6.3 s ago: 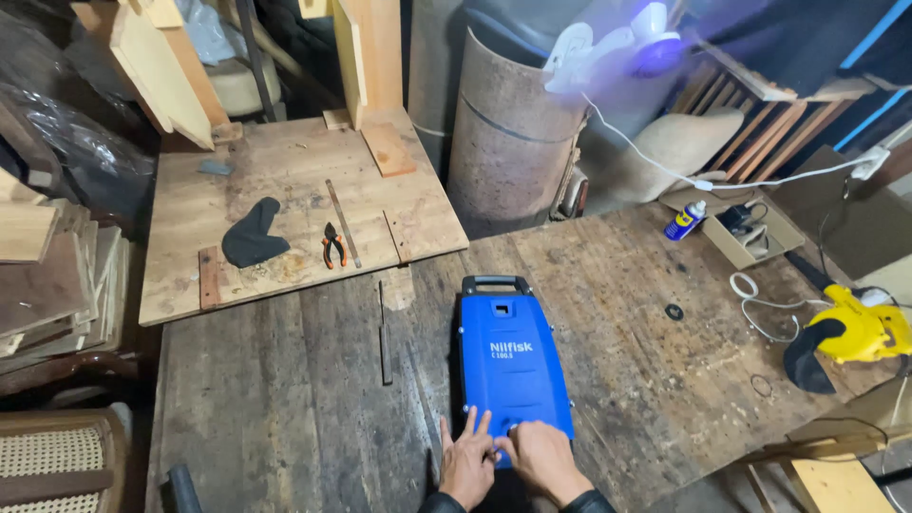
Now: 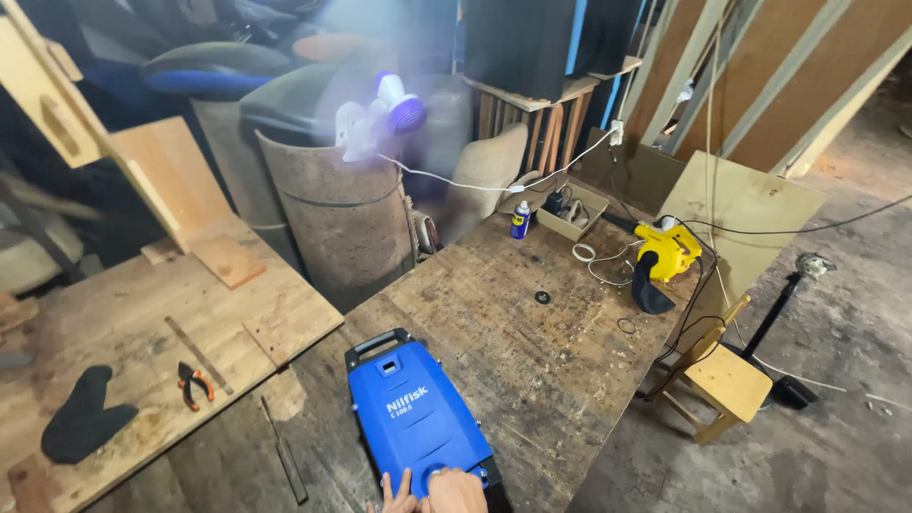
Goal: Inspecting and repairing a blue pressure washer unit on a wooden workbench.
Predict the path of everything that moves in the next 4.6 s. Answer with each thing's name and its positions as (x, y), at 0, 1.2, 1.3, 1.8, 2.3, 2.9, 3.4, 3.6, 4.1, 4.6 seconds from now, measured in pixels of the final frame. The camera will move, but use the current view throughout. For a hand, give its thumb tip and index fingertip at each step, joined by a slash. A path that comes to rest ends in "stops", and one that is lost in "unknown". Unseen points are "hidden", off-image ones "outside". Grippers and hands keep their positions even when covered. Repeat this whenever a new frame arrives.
left hand: (425, 498)/(413, 503) outside outside outside/(422, 512) outside outside/(423, 510) outside outside outside (383, 439)/(367, 407)
right hand: (426, 504)/(439, 491) outside/(436, 510) outside outside outside/(422, 503) outside outside/(427, 509) outside outside outside

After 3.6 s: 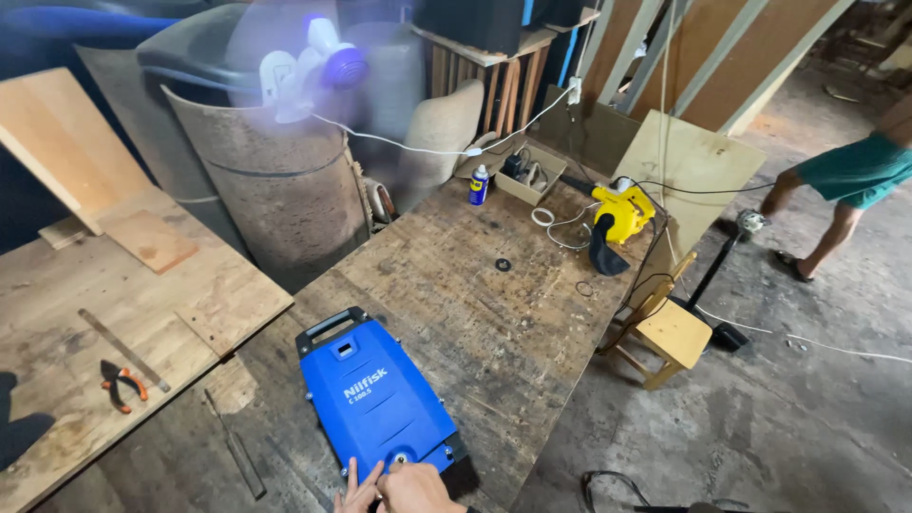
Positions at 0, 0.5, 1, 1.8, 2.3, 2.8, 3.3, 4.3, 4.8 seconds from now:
blue Nilfisk pressure washer: (376, 400) (376, 400) (380, 414) (369, 414) (367, 461) (366, 468) (369, 464) (376, 457) (376, 457)
small metal wrench: hidden hidden hidden hidden hidden (484, 442) (463, 434) (458, 442) (453, 442)
left hand: (390, 492)/(380, 494) (398, 502)/(386, 490) (340, 421)/(320, 391) (348, 417)/(301, 384) outside outside outside (464, 470)/(455, 450) (459, 466)/(452, 449)
right hand: (386, 505)/(389, 493) (396, 499)/(388, 494) (429, 502)/(422, 494) (454, 461)/(450, 456) (470, 440)/(463, 433) (494, 437)/(481, 424) (466, 429)/(464, 425) (465, 439)/(463, 435) (466, 436)/(466, 435)

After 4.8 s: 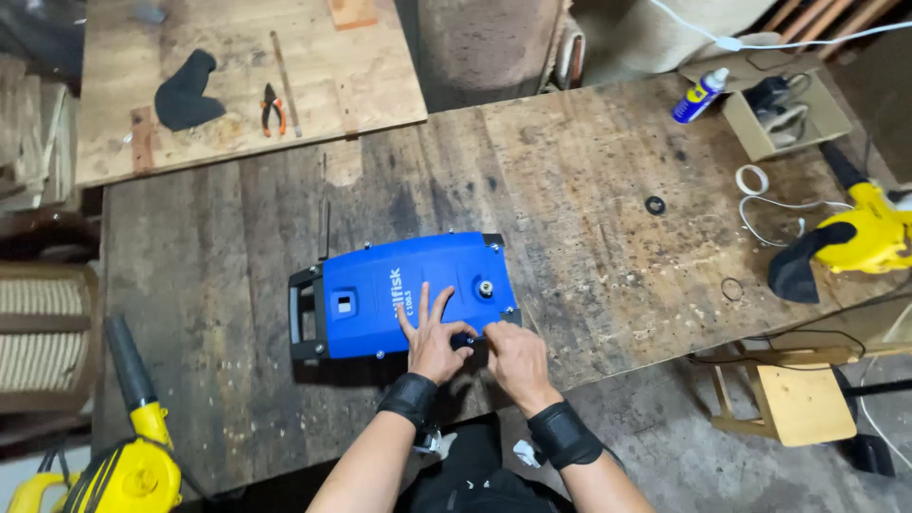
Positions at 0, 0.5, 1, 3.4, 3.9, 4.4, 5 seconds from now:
left hand: (470, 361)/(474, 344) (471, 352)/(468, 340) (470, 349)/(464, 339) (473, 327)/(460, 328) (474, 329)/(468, 332) (474, 356)/(475, 349) (476, 348)/(476, 337)
right hand: (491, 344)/(492, 343) (475, 347)/(465, 341) (481, 327)/(468, 338) unknown

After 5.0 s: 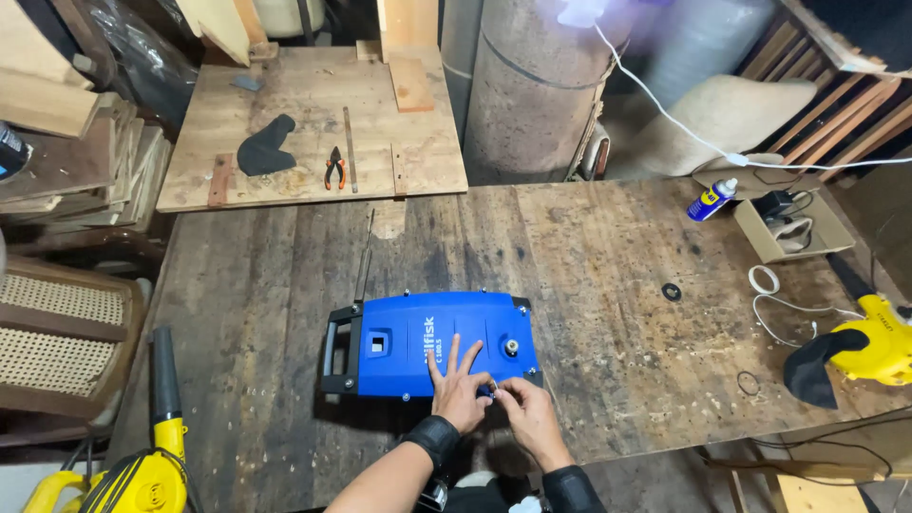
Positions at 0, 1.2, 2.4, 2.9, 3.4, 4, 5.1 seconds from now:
left hand: (490, 404)/(490, 392) (487, 399)/(488, 386) (485, 393)/(481, 389) (491, 400)/(481, 388) (488, 386)/(489, 378) (486, 382)/(485, 377) (484, 392)/(480, 393)
right hand: (500, 392)/(499, 392) (493, 393)/(490, 386) (481, 394)/(494, 390) (495, 393)/(489, 385) (488, 372)/(483, 384) (471, 380)/(479, 386) (485, 402)/(482, 393)

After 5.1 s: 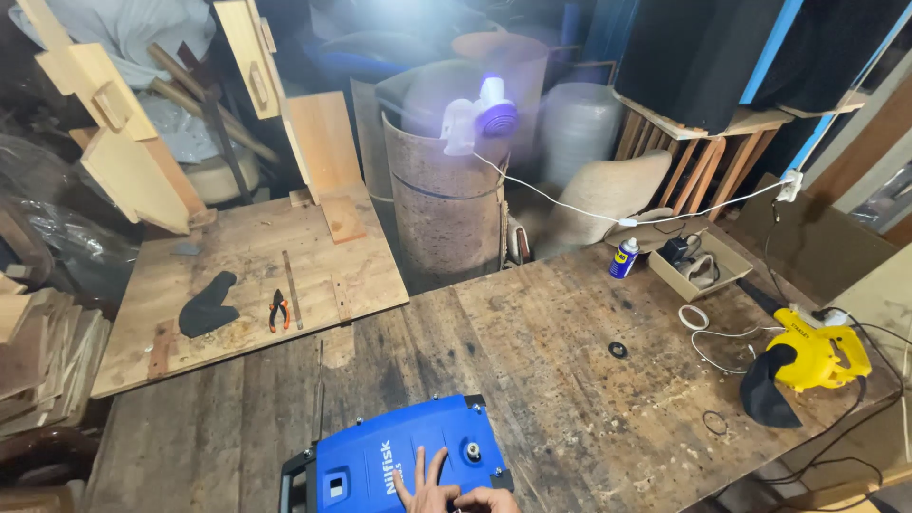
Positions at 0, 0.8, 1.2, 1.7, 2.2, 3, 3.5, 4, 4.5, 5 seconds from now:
left hand: (458, 501)/(455, 504) (465, 501)/(464, 498) (463, 495)/(466, 485) (464, 500)/(460, 498) (469, 503)/(469, 489) outside/(462, 509) outside/(461, 509) (467, 511)/(467, 488) (466, 510)/(458, 500) outside/(462, 497)
right hand: (462, 512)/(459, 503) (463, 483)/(464, 479) (458, 504)/(454, 496) (457, 499)/(469, 498) (454, 508)/(461, 492) (457, 508)/(471, 503) (473, 505)/(464, 500) (462, 482)/(461, 495) (459, 508)/(463, 499) (466, 506)/(459, 496)

